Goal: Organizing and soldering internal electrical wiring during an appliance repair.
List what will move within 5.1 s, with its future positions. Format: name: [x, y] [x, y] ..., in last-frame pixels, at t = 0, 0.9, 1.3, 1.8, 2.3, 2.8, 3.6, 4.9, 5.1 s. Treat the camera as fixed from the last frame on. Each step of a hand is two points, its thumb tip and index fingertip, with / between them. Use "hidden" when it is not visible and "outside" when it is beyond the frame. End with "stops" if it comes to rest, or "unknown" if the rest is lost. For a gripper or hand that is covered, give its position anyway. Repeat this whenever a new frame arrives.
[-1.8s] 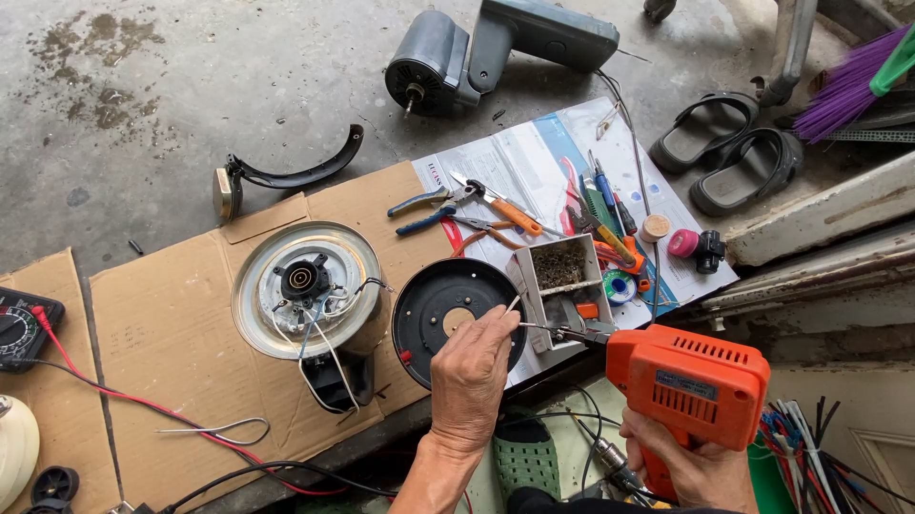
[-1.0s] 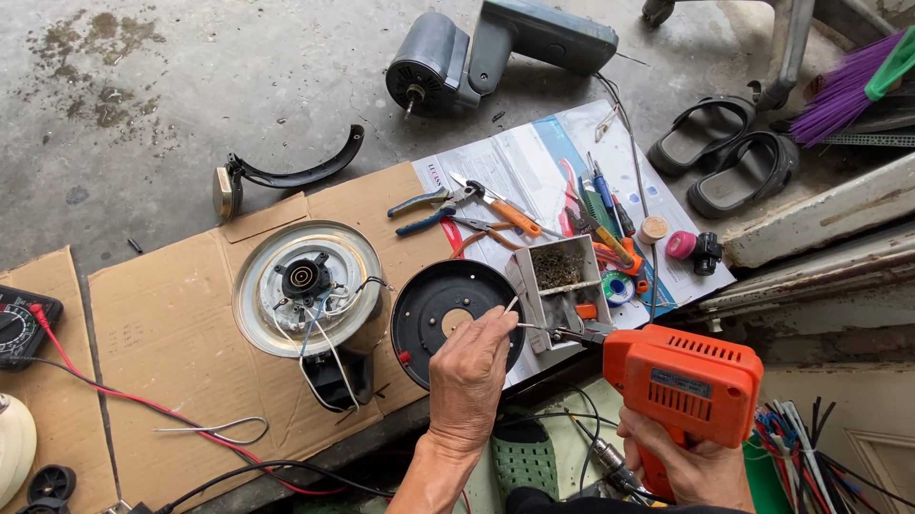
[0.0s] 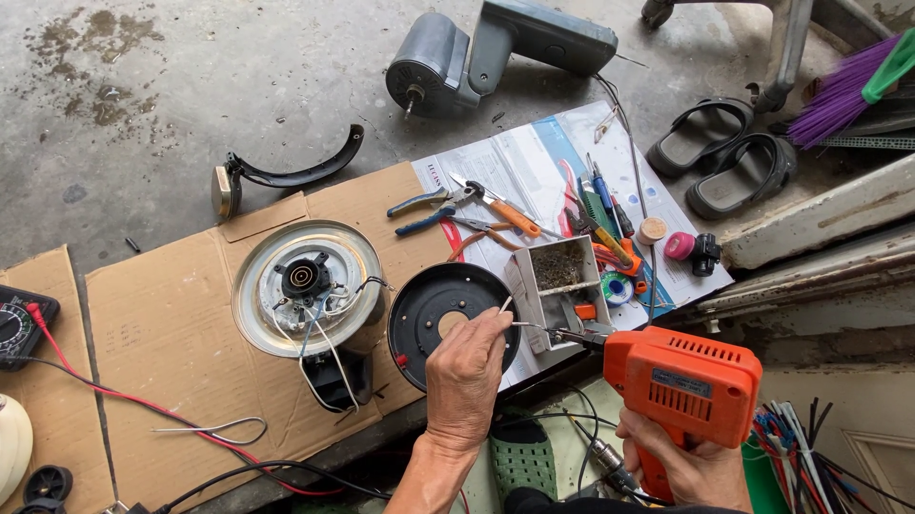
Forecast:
orange soldering gun: [679, 388] [628, 283] [640, 296] [579, 272] [578, 274] [578, 274] [578, 274] [586, 268] [580, 268]
black round kettle base cover with cord: [449, 321] [451, 369] [465, 372] [454, 380] [467, 393] [474, 415] [480, 425] [443, 363] [436, 330]
left hand: [501, 337]/[508, 316] [462, 350]/[468, 346] [466, 346]/[474, 346] [461, 357]/[470, 362] [503, 387]/[512, 386] [508, 404]/[519, 407] [509, 417]/[518, 422] [460, 349]/[466, 345] [455, 316]/[458, 315]
right hand: [635, 423]/[639, 400] [596, 316]/[605, 336] [606, 316]/[599, 301] [556, 292]/[570, 328] [551, 392]/[537, 331] [554, 398]/[540, 354] [562, 410]/[547, 396] [565, 311]/[593, 325] [557, 306]/[588, 332]

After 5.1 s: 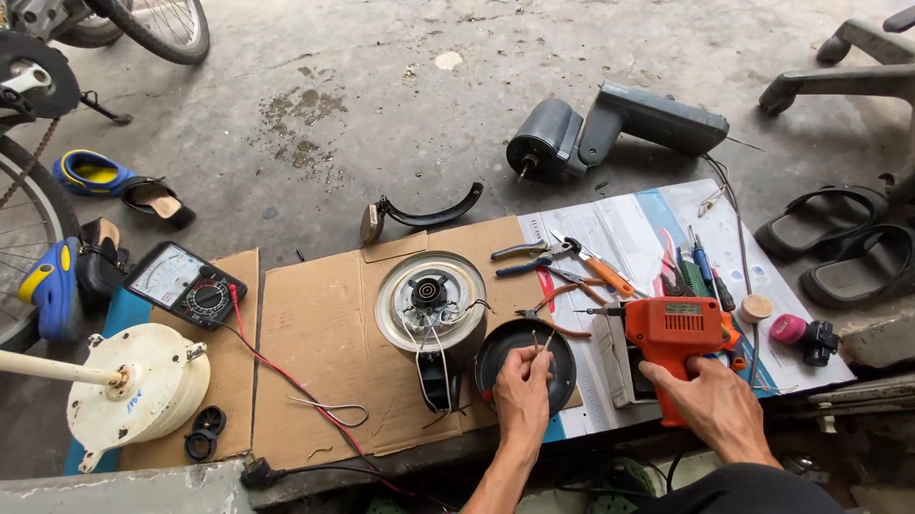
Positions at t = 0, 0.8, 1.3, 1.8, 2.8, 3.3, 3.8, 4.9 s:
orange soldering gun: [675, 331] [822, 247] [567, 288] [561, 301] stops
left hand: [545, 357]/[547, 358] [447, 368]/[439, 343] [454, 343]/[442, 335] [449, 333]/[444, 319] [451, 334]/[445, 325] stops
right hand: [647, 367]/[680, 400] [777, 288]/[770, 255] [555, 336]/[561, 349] [559, 357]/[568, 361] stops

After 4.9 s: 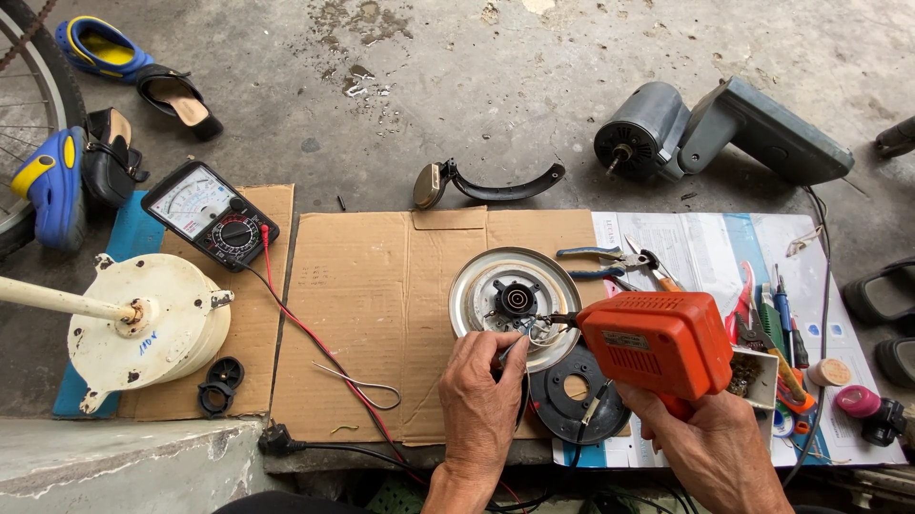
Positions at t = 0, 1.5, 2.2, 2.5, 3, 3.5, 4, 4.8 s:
orange soldering gun: [656, 347] [657, 347] [657, 346] [665, 343] [661, 343] [663, 341] [675, 340] [842, 448]
short blue-gray wire piece: [513, 337] [517, 335] [510, 334] [505, 335] [503, 336] [502, 336] [496, 332] [702, 400]
left hand: [525, 348]/[519, 346] [530, 349]/[520, 331] [525, 336]/[522, 329] [523, 335]/[518, 328] [523, 338]/[518, 335] [523, 338]/[520, 336] [519, 332]/[513, 329] [722, 409]/[711, 402]
right hand: [634, 398]/[640, 396] [634, 396]/[639, 395] [634, 396]/[640, 388] [640, 396]/[647, 396] [637, 392]/[644, 395] [639, 389]/[647, 386] [646, 388]/[651, 369] [801, 473]/[789, 487]

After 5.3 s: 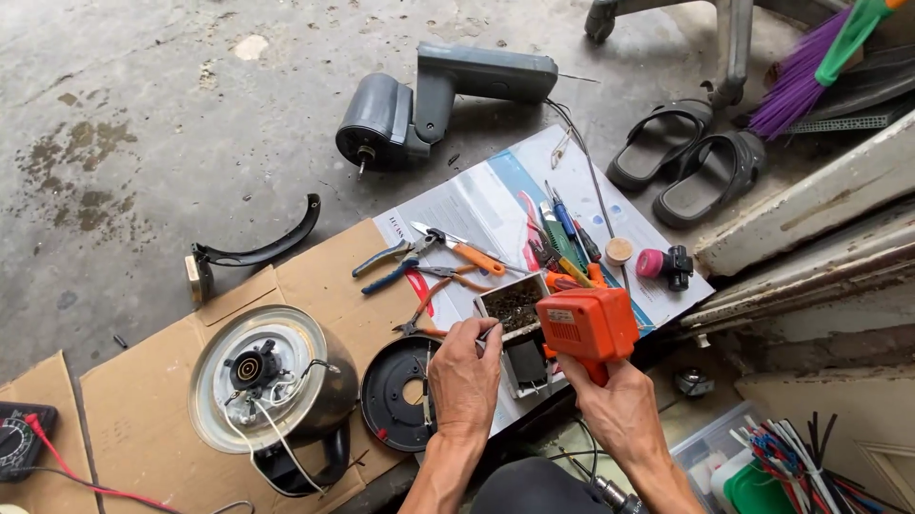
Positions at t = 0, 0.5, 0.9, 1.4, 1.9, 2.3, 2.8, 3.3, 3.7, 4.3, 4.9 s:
orange soldering gun: [588, 327] [589, 327] [590, 340] [602, 346] [606, 348] [609, 347] [611, 347] stops
right hand: [564, 363]/[576, 369] [565, 361]/[568, 364] [563, 372]/[566, 389] [575, 373]/[570, 381] [581, 374]/[575, 373] [584, 374]/[578, 368] [586, 374]/[580, 366] [590, 373]/[584, 360] stops

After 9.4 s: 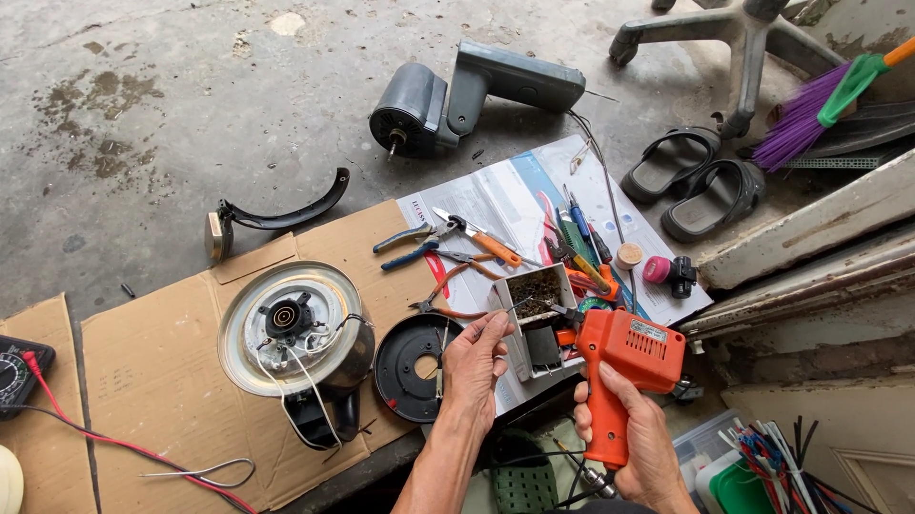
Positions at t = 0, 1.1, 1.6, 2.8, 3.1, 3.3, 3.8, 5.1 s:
orange soldering gun: [628, 356] [615, 323] [657, 339] [614, 318] [613, 317] [640, 345] [653, 361] [660, 366]
black round kettle base cover with cord: [423, 368] [423, 368] [432, 362] [468, 341] [482, 337] [487, 338] [494, 335] [498, 331]
short blue-gray wire piece: [516, 310] hidden [190, 407] stops
left hand: [501, 318]/[503, 315] [139, 408]/[135, 411] [457, 388]/[442, 374] [498, 316]/[497, 311] [516, 311]/[517, 309] [519, 310]/[521, 311] [528, 311]/[529, 315] [538, 309]/[533, 314]
right hand: [611, 371]/[593, 366] [606, 334]/[581, 346] [616, 357]/[621, 328] [584, 342]/[584, 357] [584, 341]/[585, 363] [606, 367]/[603, 365] [616, 388]/[628, 353] [617, 386]/[637, 353]

